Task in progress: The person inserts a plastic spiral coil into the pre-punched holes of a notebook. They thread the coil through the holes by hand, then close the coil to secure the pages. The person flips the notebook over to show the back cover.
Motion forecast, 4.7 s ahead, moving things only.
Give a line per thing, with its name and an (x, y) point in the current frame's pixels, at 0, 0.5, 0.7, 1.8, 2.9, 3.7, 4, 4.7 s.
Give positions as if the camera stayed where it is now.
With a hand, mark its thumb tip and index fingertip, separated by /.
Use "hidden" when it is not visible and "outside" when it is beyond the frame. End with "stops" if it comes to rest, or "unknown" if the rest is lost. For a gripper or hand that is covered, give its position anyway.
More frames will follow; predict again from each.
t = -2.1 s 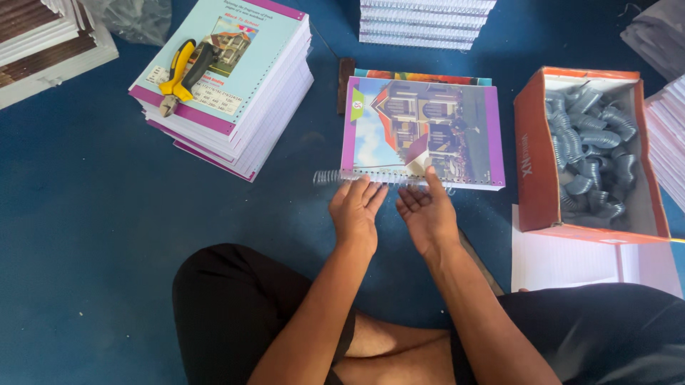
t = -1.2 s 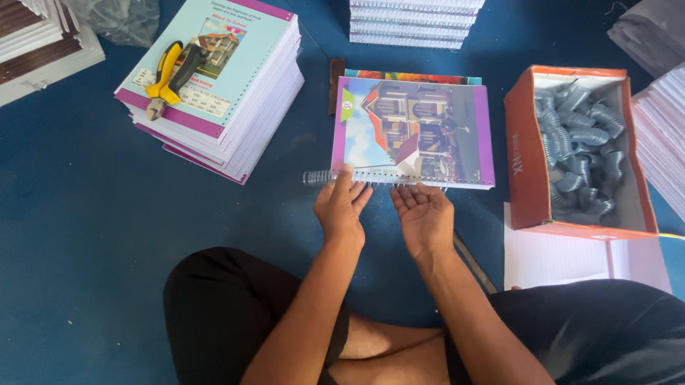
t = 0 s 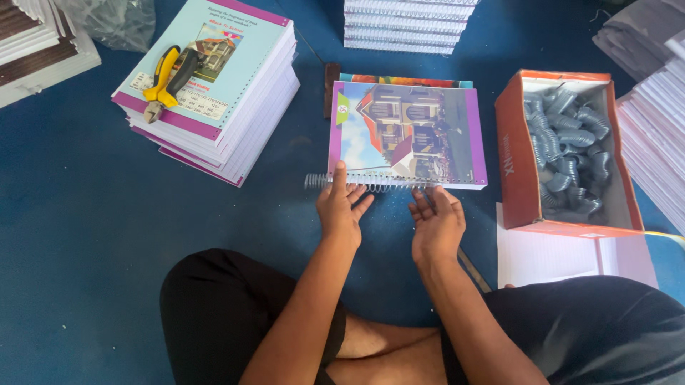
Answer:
left hand: (341, 164)/(349, 177) (358, 178)/(359, 172) (357, 172)/(355, 180) (343, 167)/(346, 183) (348, 165)/(352, 174) stops
right hand: (441, 189)/(438, 189) (450, 170)/(431, 186) (446, 178)/(429, 176) (412, 181)/(410, 178) (446, 190)/(436, 183) (456, 172)/(437, 193) (432, 176)/(419, 174) (414, 174)/(411, 178)

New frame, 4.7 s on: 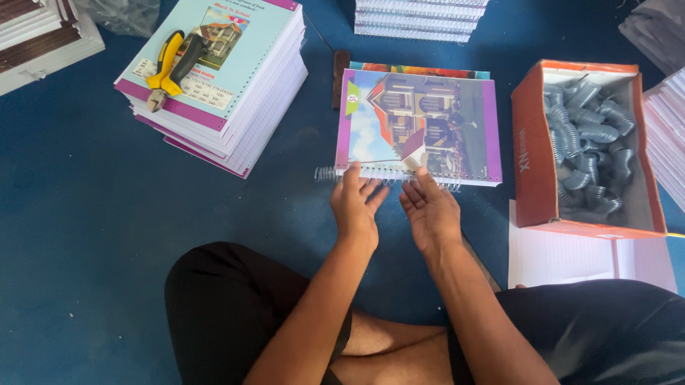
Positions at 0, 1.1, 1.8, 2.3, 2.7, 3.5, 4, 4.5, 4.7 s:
right hand: (423, 172)/(420, 176) (440, 173)/(435, 185) (467, 185)/(463, 181) (475, 173)/(457, 171) (466, 166)/(445, 186) (425, 177)/(425, 171) (415, 178)/(417, 171) (430, 174)/(425, 173) (433, 166)/(422, 178)

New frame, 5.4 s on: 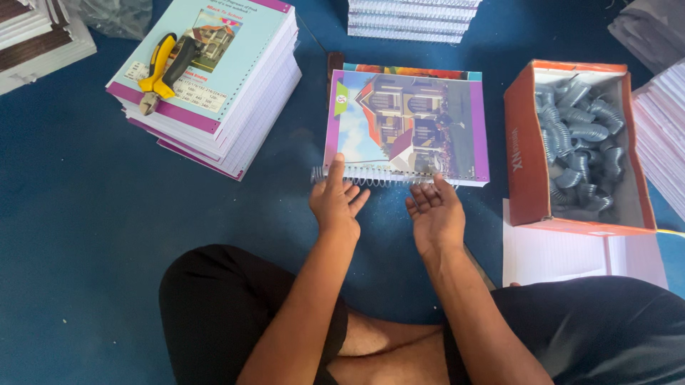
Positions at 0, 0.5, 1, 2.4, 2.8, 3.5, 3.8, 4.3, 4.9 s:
left hand: (340, 157)/(344, 175) (338, 162)/(344, 170) (342, 168)/(345, 165) (330, 164)/(341, 168) (335, 160)/(347, 168) (362, 166)/(363, 173) (358, 163)/(360, 176) (356, 163)/(358, 173) (345, 160)/(353, 173)
right hand: (440, 175)/(431, 179) (463, 188)/(457, 186) (466, 167)/(442, 186) (431, 173)/(424, 177) (426, 175)/(423, 173) (442, 172)/(432, 177) (466, 188)/(456, 184) (470, 176)/(455, 188) (451, 177)/(440, 174)

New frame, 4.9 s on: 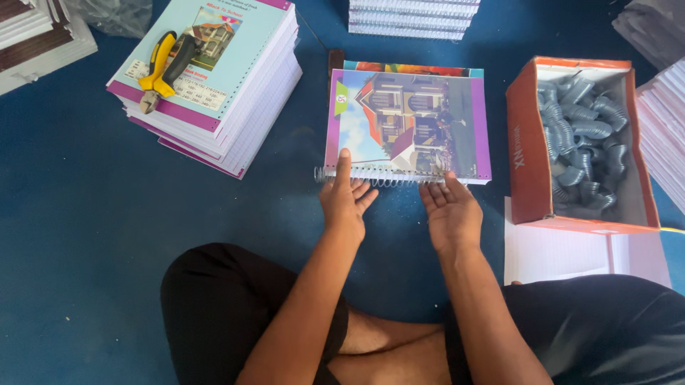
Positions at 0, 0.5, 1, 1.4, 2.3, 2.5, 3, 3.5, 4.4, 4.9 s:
left hand: (347, 156)/(356, 170) (368, 166)/(369, 172) (353, 164)/(359, 167) (357, 162)/(362, 172) (360, 161)/(363, 174) (358, 164)/(362, 171) (354, 160)/(355, 174) (359, 162)/(360, 173) (365, 164)/(370, 174) (360, 164)/(361, 168)
right hand: (454, 173)/(443, 170) (432, 171)/(426, 172) (430, 168)/(425, 176) (432, 170)/(423, 177) (475, 178)/(468, 180) (481, 171)/(463, 181) (464, 172)/(448, 166) (441, 173)/(434, 168) (436, 171)/(425, 173) (433, 168)/(424, 178)

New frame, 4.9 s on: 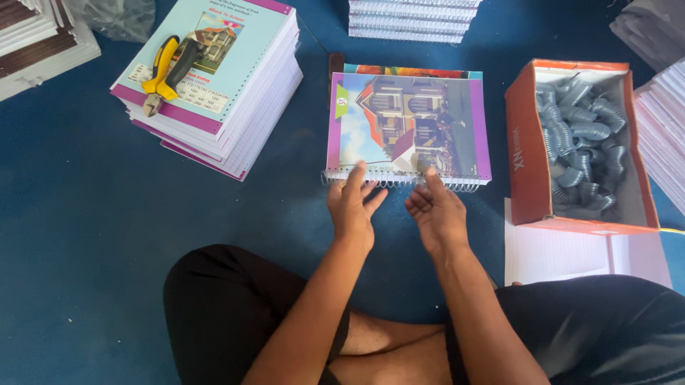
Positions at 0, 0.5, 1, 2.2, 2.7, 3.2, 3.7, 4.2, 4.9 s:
left hand: (361, 166)/(362, 170) (355, 163)/(360, 170) (355, 172)/(358, 170) (366, 166)/(367, 168) (358, 163)/(362, 177) (373, 165)/(372, 179) (369, 164)/(371, 179) (353, 168)/(354, 165) (351, 159)/(358, 171)
right hand: (433, 170)/(424, 180) (480, 190)/(475, 186) (490, 168)/(472, 182) (457, 171)/(444, 174) (451, 175)/(441, 172) (485, 186)/(471, 183) (487, 182)/(483, 186) (497, 171)/(468, 185) (495, 169)/(473, 183)

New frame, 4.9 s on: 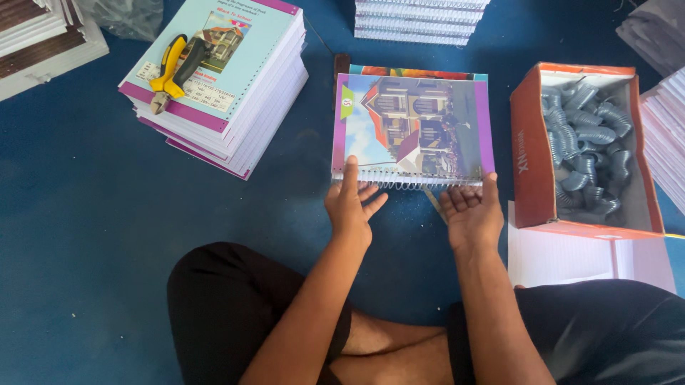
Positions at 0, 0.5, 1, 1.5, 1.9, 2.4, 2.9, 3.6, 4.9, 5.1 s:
purple-edged notebook with house cover: (413, 128) (414, 128) (418, 129) (437, 146) (441, 211) (422, 195) (420, 195) (403, 196) (408, 196) (408, 192)
clear plastic spiral coil: (412, 182) (412, 182) (417, 181) (439, 170) (456, 162) (426, 165) (425, 166) (425, 165) (424, 162) (425, 156)
left hand: (353, 162)/(360, 174) (349, 164)/(363, 170) (340, 167)/(313, 149) (352, 173)/(343, 145) (350, 176)/(341, 151) (355, 188)/(341, 161) (356, 189)/(344, 163) (513, 195)/(535, 173) (520, 175)/(528, 172) (517, 173)/(531, 170)
right hand: (498, 172)/(475, 186) (482, 170)/(465, 183) (485, 192)/(504, 162) (516, 179)/(542, 167) (544, 194)/(566, 172) (487, 202)/(500, 172) (485, 199)/(503, 167) (517, 200)/(511, 165) (531, 184)/(524, 183) (529, 181)/(522, 181)

